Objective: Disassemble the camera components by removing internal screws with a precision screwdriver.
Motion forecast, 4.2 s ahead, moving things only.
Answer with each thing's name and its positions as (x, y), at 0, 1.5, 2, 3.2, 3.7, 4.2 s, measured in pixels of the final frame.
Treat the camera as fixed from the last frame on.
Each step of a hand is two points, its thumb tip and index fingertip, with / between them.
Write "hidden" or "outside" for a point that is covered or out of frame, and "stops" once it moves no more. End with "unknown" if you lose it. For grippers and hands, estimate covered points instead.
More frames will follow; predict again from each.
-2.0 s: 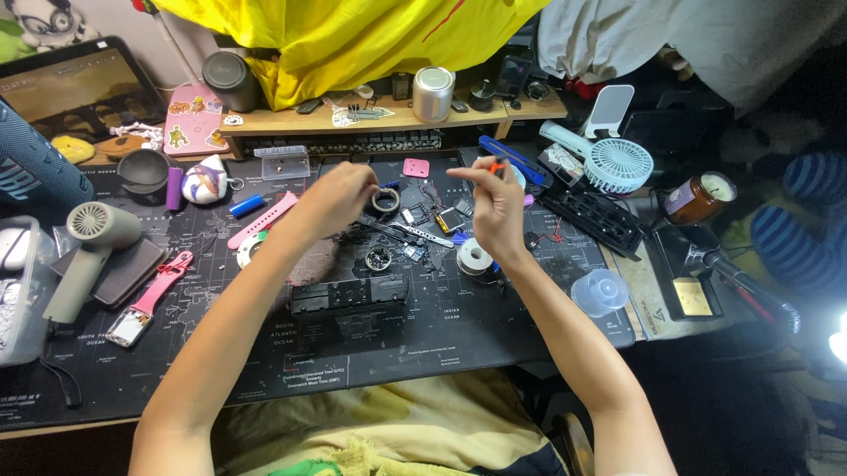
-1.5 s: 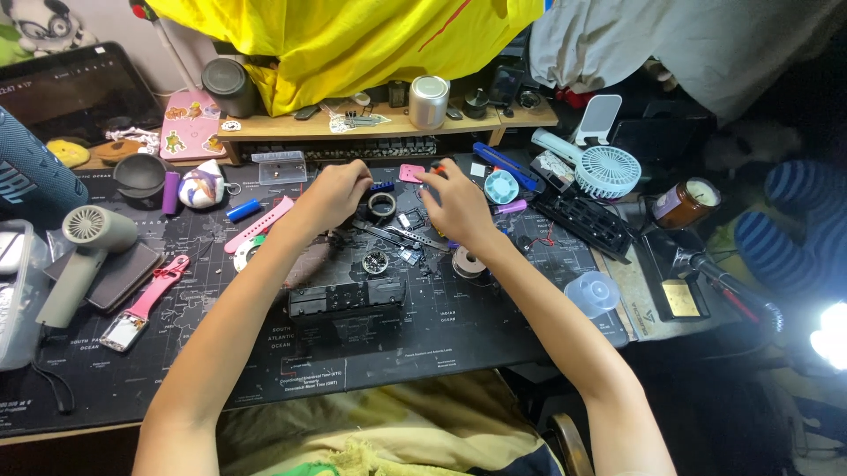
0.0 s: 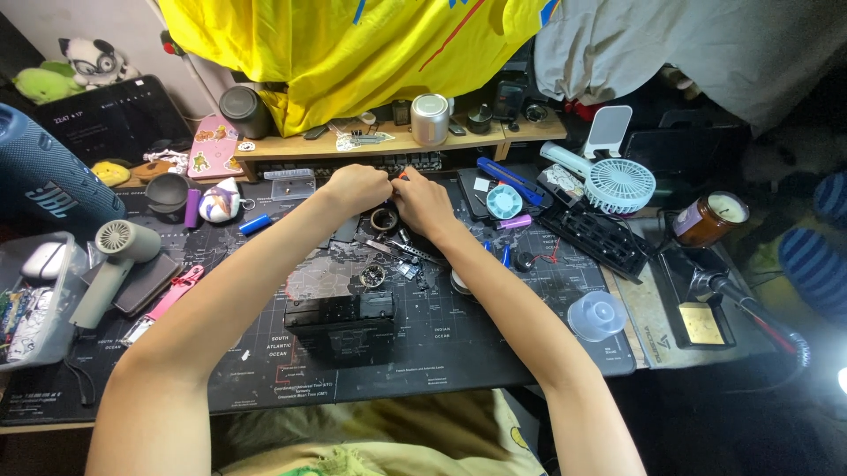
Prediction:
left hand: (380, 185)/(371, 195) (377, 201)/(377, 199) (370, 179)/(359, 186) (371, 200)/(369, 192) stops

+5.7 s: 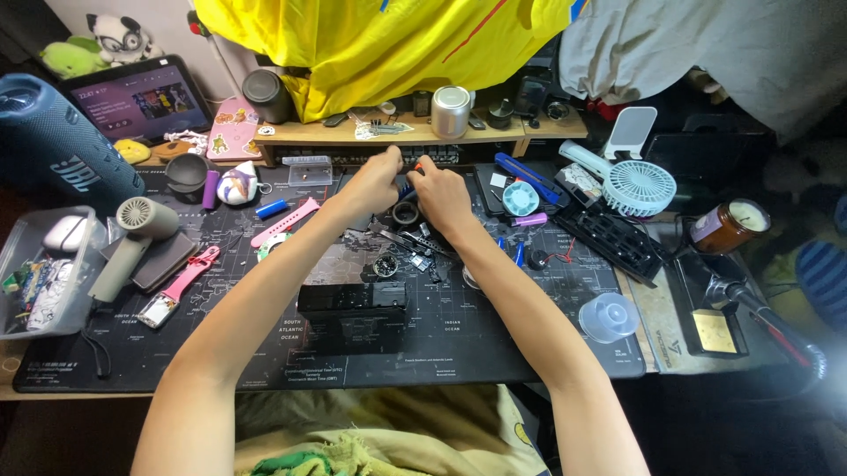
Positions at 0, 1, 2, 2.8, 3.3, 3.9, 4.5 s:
orange and black precision screwdriver: (418, 168) (423, 145) (405, 149) (432, 162) (453, 150) (445, 153) (432, 160)
blue screwdriver bit holder: (405, 190) (409, 171) stops
left hand: (388, 183)/(397, 168) (383, 166)/(353, 168) (368, 155)/(343, 168) (394, 170)/(370, 177) (399, 177)/(405, 190) (414, 205)/(407, 194) (412, 205)/(405, 193)
right hand: (423, 183)/(414, 179) (421, 140)/(441, 94) (410, 145)/(433, 95) (424, 163)/(462, 115) (447, 146)/(486, 107) (440, 151)/(475, 105) (426, 162)/(454, 117)

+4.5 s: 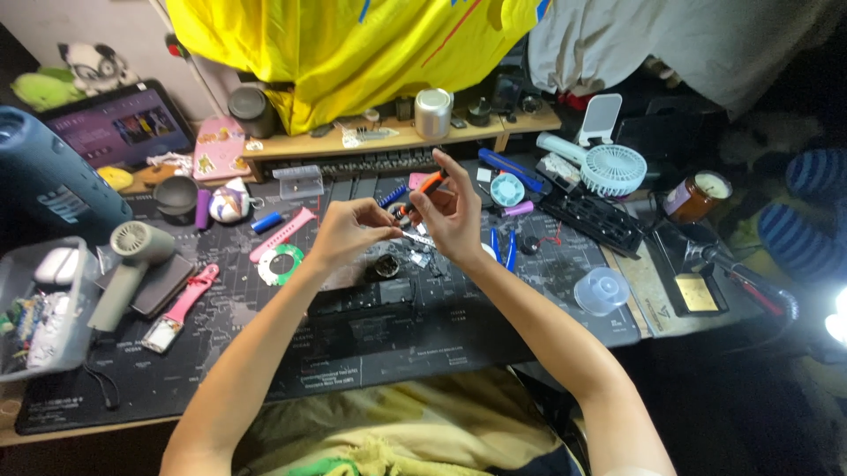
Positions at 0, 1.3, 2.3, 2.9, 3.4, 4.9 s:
orange and black precision screwdriver: (420, 193) (404, 205) (410, 198) (421, 201) (425, 264) (407, 283)
left hand: (402, 236)/(393, 226) (401, 236)/(391, 230) (404, 237)/(394, 229) (398, 238)/(396, 225) (398, 293)/(396, 289) (393, 300)/(387, 295)
right hand: (413, 195)/(438, 149) (399, 216)/(407, 171) (403, 212)/(425, 149) (409, 216)/(437, 155) (410, 283)/(426, 226) (401, 297)/(398, 274)

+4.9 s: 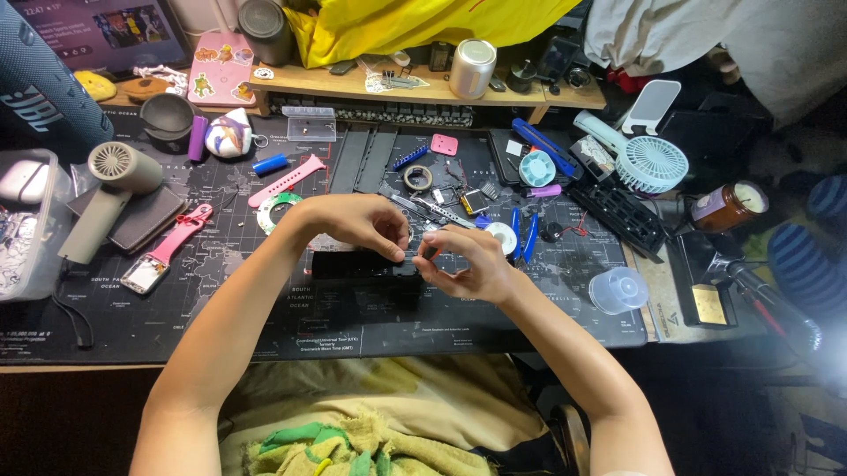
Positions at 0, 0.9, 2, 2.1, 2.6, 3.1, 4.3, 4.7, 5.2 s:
orange and black precision screwdriver: (429, 247) (420, 242) (419, 231) (419, 231) (421, 231) (423, 228) (424, 235) (421, 241) (417, 238)
right hand: (418, 261)/(422, 236) (413, 257)/(413, 236) (414, 237)/(409, 207) (413, 238)/(410, 206) (408, 241)/(409, 208) (419, 237)/(412, 201) (423, 242)/(415, 207) (423, 250)/(411, 224) (418, 254)/(407, 225)

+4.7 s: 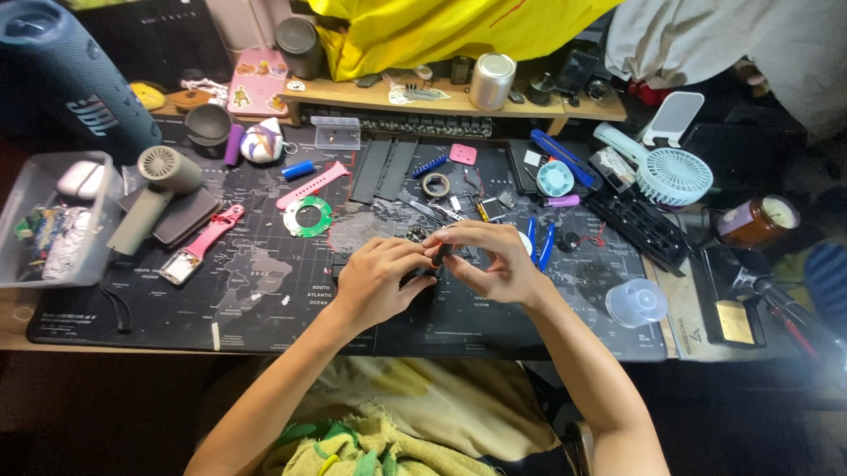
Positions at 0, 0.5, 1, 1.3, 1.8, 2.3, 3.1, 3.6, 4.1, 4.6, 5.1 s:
orange and black precision screwdriver: (441, 251) (437, 249) (442, 249) (443, 241) (447, 235) (448, 239) (444, 248) stops
left hand: (430, 279)/(431, 269) (431, 277)/(425, 272) (432, 279)/(427, 272) (432, 279)/(427, 270) (424, 282)/(419, 265) (425, 282)/(418, 266) (422, 286)/(416, 271) (423, 283)/(413, 276) stops
right hand: (443, 261)/(432, 234) (438, 264)/(428, 235) (437, 261)/(431, 232) (438, 254)/(432, 224) (439, 241)/(445, 198) (433, 250)/(442, 208) (439, 258)/(438, 228) (436, 259)/(435, 234) (441, 252)/(437, 223) (437, 257)/(436, 231) (432, 260)/(435, 229)

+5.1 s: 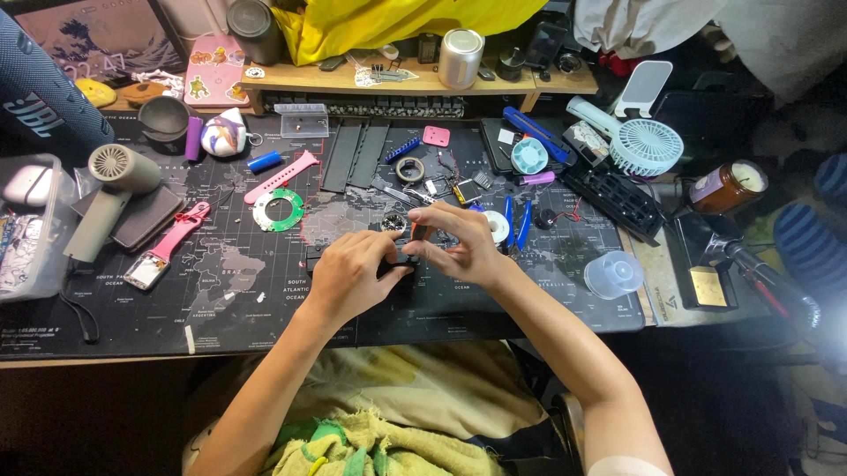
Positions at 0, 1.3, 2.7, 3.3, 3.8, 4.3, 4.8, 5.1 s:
orange and black precision screwdriver: (417, 234) (415, 235) (418, 226) (522, 164) (513, 119) (488, 137) (439, 190) (434, 196)
left hand: (403, 268)/(389, 263) (402, 268)/(388, 263) (411, 264)/(400, 254) (406, 255)/(399, 256) (400, 153)/(388, 153) (398, 206)/(398, 203) (388, 249)/(403, 217) (389, 251)/(394, 227)
right hand: (406, 246)/(405, 214) (416, 241)/(405, 217) (406, 237)/(410, 201) (522, 160)/(569, 120) (509, 137)/(483, 121) (491, 157)/(463, 147) (439, 216)/(425, 209) (428, 225)/(419, 218)

